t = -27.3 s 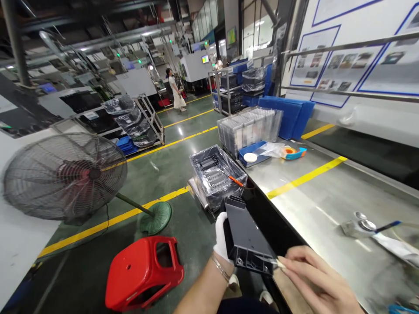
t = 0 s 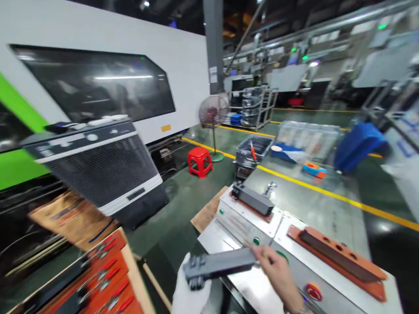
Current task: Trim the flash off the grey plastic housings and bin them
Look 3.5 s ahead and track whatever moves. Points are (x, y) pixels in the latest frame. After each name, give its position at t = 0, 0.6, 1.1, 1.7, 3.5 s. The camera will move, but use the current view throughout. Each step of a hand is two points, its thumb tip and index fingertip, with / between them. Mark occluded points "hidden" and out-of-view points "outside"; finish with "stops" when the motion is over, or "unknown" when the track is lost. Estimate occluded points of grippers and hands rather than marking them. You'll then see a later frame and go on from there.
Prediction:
grey plastic housing: (219, 264) (344, 253) (343, 251) (343, 251) hidden
small trimming knife: hidden outside outside outside (299, 208)
right hand: (255, 248)/(260, 263) (403, 277)/(397, 292) outside outside (307, 204)/(316, 207)

